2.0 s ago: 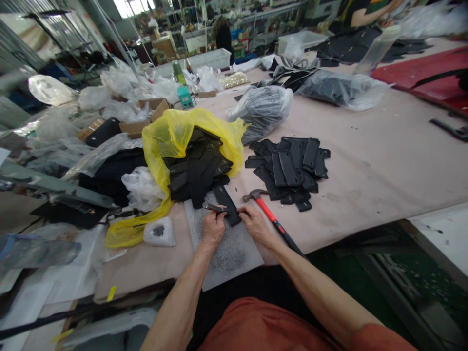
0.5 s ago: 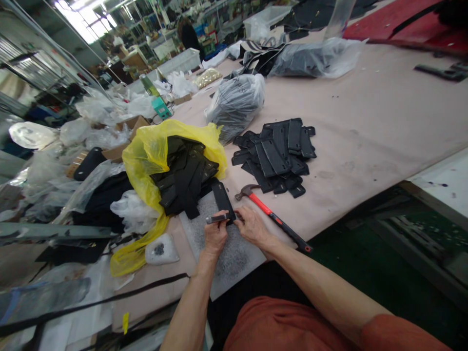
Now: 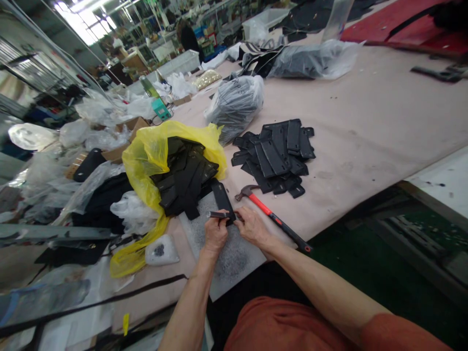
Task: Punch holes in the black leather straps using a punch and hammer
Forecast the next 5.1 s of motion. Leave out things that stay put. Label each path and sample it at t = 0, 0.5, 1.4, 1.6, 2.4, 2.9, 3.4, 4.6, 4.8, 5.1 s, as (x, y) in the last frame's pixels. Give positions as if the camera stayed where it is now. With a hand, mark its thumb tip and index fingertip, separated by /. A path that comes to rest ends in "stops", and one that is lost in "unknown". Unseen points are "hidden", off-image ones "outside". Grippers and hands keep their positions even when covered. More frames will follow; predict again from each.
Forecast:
metal hole punch: (219, 214) (223, 213) (224, 210) (224, 210) (223, 211) (223, 215) (221, 215) (206, 213) (206, 219) (210, 218)
red and black claw hammer: (271, 214) (266, 210) (259, 201) (266, 190) (261, 201) (255, 207) stops
black leather strap: (223, 201) (222, 204) (222, 204) (222, 204) (222, 204) (222, 204) (222, 204) (225, 202) (227, 207) (234, 205)
black leather strap: hidden hidden (256, 232) (263, 235) (263, 235) (263, 235) (278, 219) hidden hidden hidden
right hand: (238, 222)/(234, 215) (263, 210)/(264, 204) (253, 209)/(257, 212) (252, 204)/(254, 206) (256, 210)/(259, 212) (255, 205)/(252, 204) (279, 210)/(282, 197) (234, 222)/(229, 213) (234, 218)/(226, 207) (238, 226)/(229, 213)

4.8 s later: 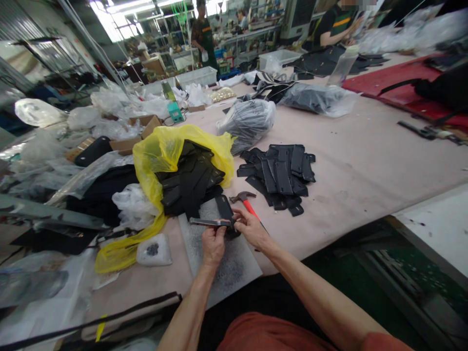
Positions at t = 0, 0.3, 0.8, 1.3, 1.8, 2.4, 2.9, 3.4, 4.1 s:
metal hole punch: (210, 222) (216, 221) (228, 227) (244, 233) (250, 243) (252, 255) (268, 258) (270, 253) (217, 241)
left hand: (223, 224)/(226, 222) (228, 223)/(229, 223) (235, 226)/(240, 227) (247, 230)/(251, 233) (258, 240)/(259, 244) (269, 258)/(267, 257) (281, 261)/(280, 262) (273, 253)/(279, 259) (231, 244)/(229, 242)
right hand: (238, 225)/(230, 213) (243, 233)/(236, 219) (256, 232)/(254, 236) (272, 240)/(267, 242) (280, 254)/(274, 257) (288, 271)/(286, 276) (330, 261)/(329, 269) (355, 283)/(352, 281) (262, 244)/(262, 242)

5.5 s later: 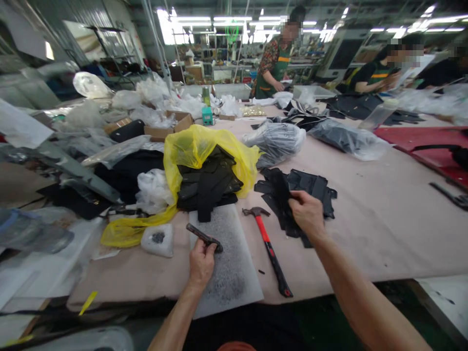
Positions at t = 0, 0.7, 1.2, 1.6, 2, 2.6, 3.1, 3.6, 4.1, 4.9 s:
metal hole punch: (204, 238) (204, 238) (204, 237) (204, 236) (204, 235) (223, 217) (224, 217) (222, 218) (220, 220) (227, 220)
black leather strap: (281, 189) (303, 194) stops
black leather strap: hidden hidden (217, 186) (235, 195) (234, 251) (240, 252) (239, 252) (235, 254) (237, 254) (239, 254)
left hand: (213, 243)/(212, 239) (211, 244)/(213, 240) (211, 244)/(212, 240) (212, 243)/(212, 239) (214, 240)/(213, 236) (231, 225)/(231, 221) (231, 223)/(231, 221) (230, 224)/(229, 221) (230, 225)/(230, 223) (232, 226)/(235, 225)
right hand: (290, 200)/(286, 195) (201, 198)/(205, 189) (210, 193)/(211, 189) (241, 197)/(239, 191) (239, 251)/(238, 237) (246, 253)/(243, 235) (241, 254)/(241, 233) (242, 253)/(239, 231) (243, 249)/(241, 228) (242, 249)/(241, 228)

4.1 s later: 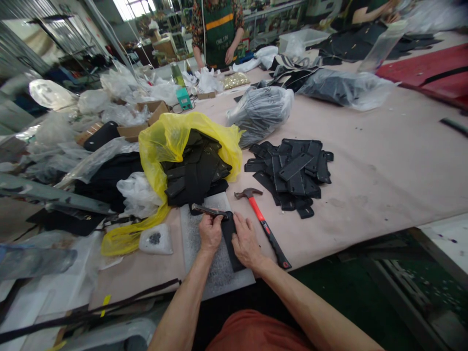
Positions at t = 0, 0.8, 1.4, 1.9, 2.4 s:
metal hole punch: (210, 212) (217, 210) (225, 210) (224, 210) (141, 227)
left hand: (220, 215)/(220, 212) (223, 215)/(226, 213) (228, 215)/(231, 212) (227, 215)/(230, 212) (159, 222)/(156, 220)

